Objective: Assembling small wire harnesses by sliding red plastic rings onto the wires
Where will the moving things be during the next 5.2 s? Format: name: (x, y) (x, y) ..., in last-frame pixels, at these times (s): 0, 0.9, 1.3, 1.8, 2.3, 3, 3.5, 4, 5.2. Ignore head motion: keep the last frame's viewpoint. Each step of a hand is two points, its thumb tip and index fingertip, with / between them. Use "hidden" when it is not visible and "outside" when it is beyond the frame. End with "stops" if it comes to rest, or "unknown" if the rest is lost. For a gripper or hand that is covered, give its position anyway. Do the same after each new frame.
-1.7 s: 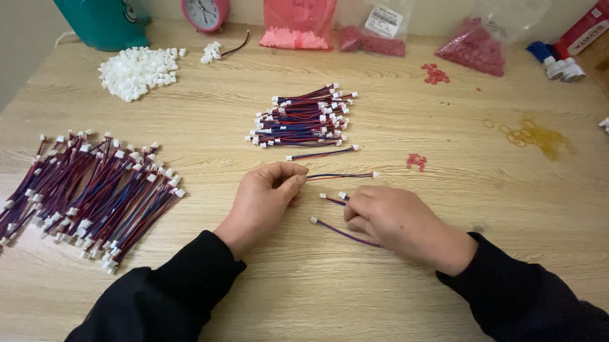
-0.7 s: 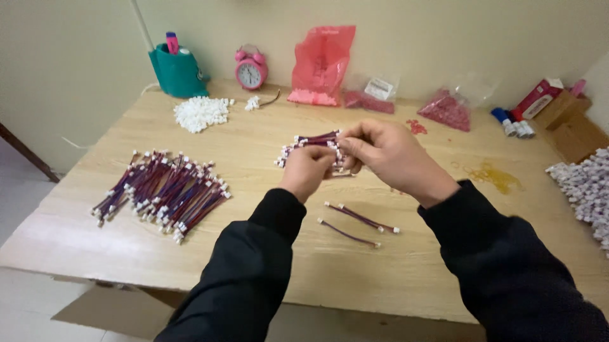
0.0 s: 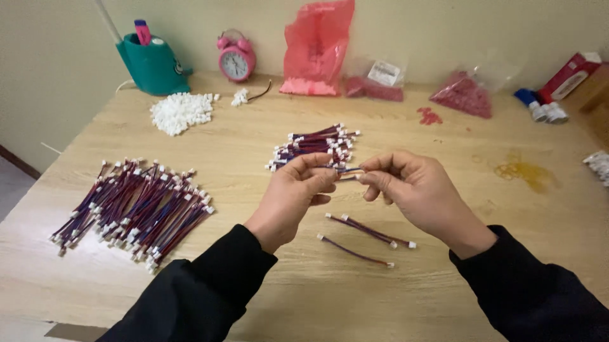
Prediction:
red and blue wire with white connectors: (349, 170) (375, 183) (368, 187) (369, 189) (366, 189) (368, 188) stops
left hand: (334, 176)/(329, 160) (344, 181)/(338, 165) (339, 184)/(332, 169) (339, 183)/(334, 174) stops
right hand: (367, 176)/(364, 170) (350, 182)/(345, 175) (346, 186)/(342, 182) (345, 186)/(342, 184) (341, 185)/(334, 183) (345, 187)/(338, 183) (345, 184)/(339, 181) (355, 177)/(356, 174) (341, 186)/(340, 178)

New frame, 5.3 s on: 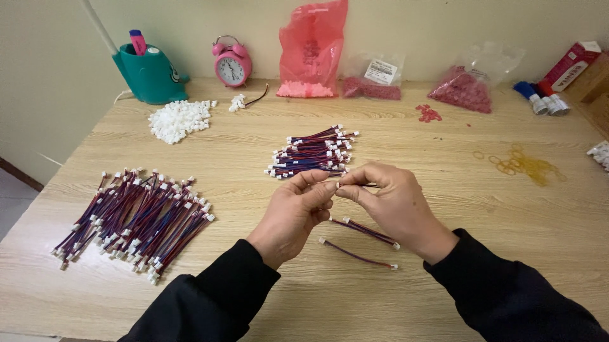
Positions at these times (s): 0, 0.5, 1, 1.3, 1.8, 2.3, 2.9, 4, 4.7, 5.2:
red and blue wire with white connectors: (369, 186) (364, 188) (364, 191) (364, 202) (380, 229) stops
red and blue wire with white connectors: hidden hidden hidden hidden (329, 184) (334, 178) (334, 187) (340, 175) (363, 180) (365, 181)
left hand: (336, 185)/(328, 177) (334, 186)/(327, 177) (334, 189)/(328, 179) (332, 200)/(331, 187) (302, 192)/(302, 185) (304, 180)/(305, 176) (311, 181)/(316, 175) (327, 175)/(326, 167) (333, 179)/(330, 166) (333, 180)/(330, 167)
right hand: (338, 187)/(336, 183) (337, 186)/(333, 182) (344, 193)/(337, 185) (340, 200)/(330, 192) (411, 190)/(409, 186) (404, 196)/(409, 196) (404, 199)/(408, 195) (349, 185)/(344, 172) (339, 180)/(337, 177) (337, 180)/(333, 176)

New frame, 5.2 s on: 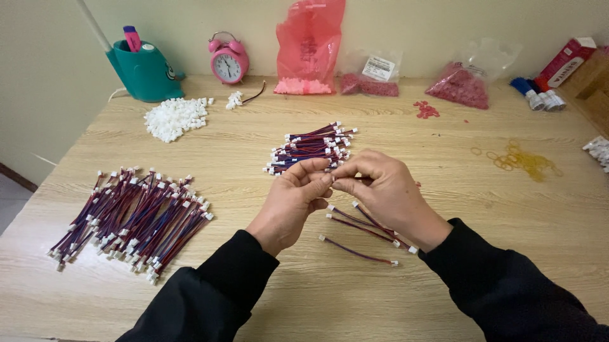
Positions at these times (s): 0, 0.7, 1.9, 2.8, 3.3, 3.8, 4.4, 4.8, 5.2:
red and blue wire with white connectors: (362, 179) (362, 181) (357, 213) (358, 240) stops
red and blue wire with white connectors: hidden hidden (315, 174) (316, 175) (319, 177) (320, 177) (321, 182) (321, 182) (327, 182)
left hand: (330, 178)/(326, 165) (327, 176)/(323, 159) (281, 180)/(284, 168) (282, 186)/(284, 175) (285, 193)/(287, 184) (287, 194)/(287, 187) (289, 194)/(287, 190) (286, 190)/(288, 183) (298, 194)/(301, 190)
right hand: (334, 178)/(330, 174) (337, 181)/(330, 175) (359, 214)/(349, 210) (416, 190)/(408, 189) (402, 193)/(401, 191) (398, 189)/(396, 187) (380, 188)/(385, 187) (382, 180)/(389, 182) (366, 183)/(359, 172)

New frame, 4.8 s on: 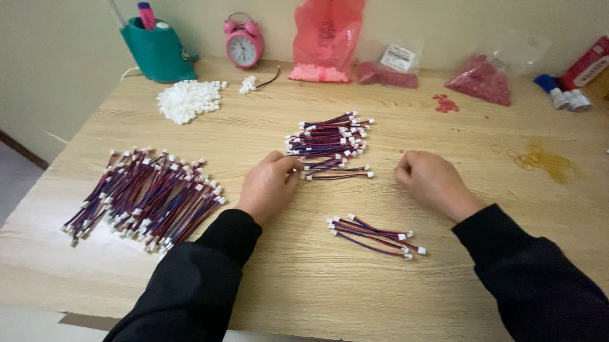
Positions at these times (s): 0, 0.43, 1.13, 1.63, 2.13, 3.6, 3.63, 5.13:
red and blue wire with white connectors: (333, 170) (339, 170) (352, 163) (373, 169) (378, 168) (378, 167) (378, 166) (369, 224)
left hand: (297, 176)/(300, 169) (309, 181)/(312, 177) (344, 173)/(341, 164) (346, 167)/(342, 159) (345, 166)/(343, 158) (344, 163)/(340, 153) (344, 163)/(341, 153) (299, 169)/(302, 159)
right hand: (395, 171)/(401, 174) (379, 173)/(373, 161) (355, 169)/(352, 161) (353, 171)/(346, 167) (353, 169)/(352, 163) (353, 165)/(349, 160) (353, 165)/(349, 160) (357, 197)/(353, 196)

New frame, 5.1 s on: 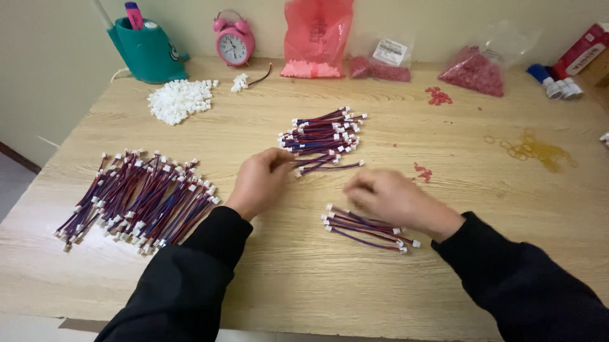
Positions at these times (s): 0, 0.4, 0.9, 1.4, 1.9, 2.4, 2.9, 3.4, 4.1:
red and blue wire with white connectors: (330, 168) (335, 167) (334, 163) (317, 163) (343, 148) (356, 153) (352, 142) (379, 127) (380, 129)
left hand: (292, 167)/(295, 157) (302, 175)/(303, 168) (304, 170)/(302, 167) (300, 164)/(302, 156) (325, 149)/(326, 144) (333, 153)/(329, 140) (324, 149)/(317, 136) (330, 147)/(322, 133) (333, 150)/(329, 139)
right hand: (350, 193)/(346, 193) (409, 152)/(408, 145) (393, 143)/(398, 145) (371, 137)/(373, 129) (346, 146)/(343, 139) (338, 155)/(338, 151) (376, 124)/(368, 118) (348, 132)/(351, 143) (353, 145)/(358, 149)

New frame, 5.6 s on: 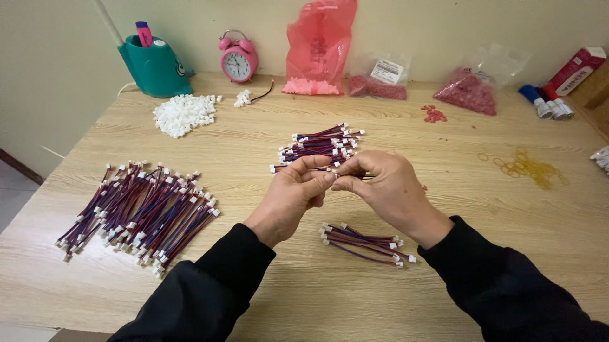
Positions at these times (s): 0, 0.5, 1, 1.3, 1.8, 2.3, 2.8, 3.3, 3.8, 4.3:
red and blue wire with white connectors: (362, 175) (363, 176) (363, 178) (360, 178) (361, 180) (358, 182) (361, 192) (357, 215) stops
red and blue wire with white connectors: hidden hidden hidden hidden hidden hidden hidden (309, 184) (313, 177) (331, 179)
left hand: (334, 177)/(329, 162) (328, 173)/(323, 158) (336, 180)/(333, 164) (325, 176)/(321, 158) (332, 179)/(331, 162) (329, 182)/(327, 160) (315, 181)/(318, 164) (289, 191)/(291, 181) (298, 180)/(299, 175) (305, 174)/(307, 169)
right hand: (334, 178)/(335, 173) (336, 174)/(332, 169) (336, 181)/(333, 175) (335, 181)/(329, 176) (335, 180)/(331, 178) (338, 188)/(332, 181) (346, 197)/(337, 193) (425, 178)/(420, 175) (409, 193)/(410, 191) (390, 174)/(393, 172)

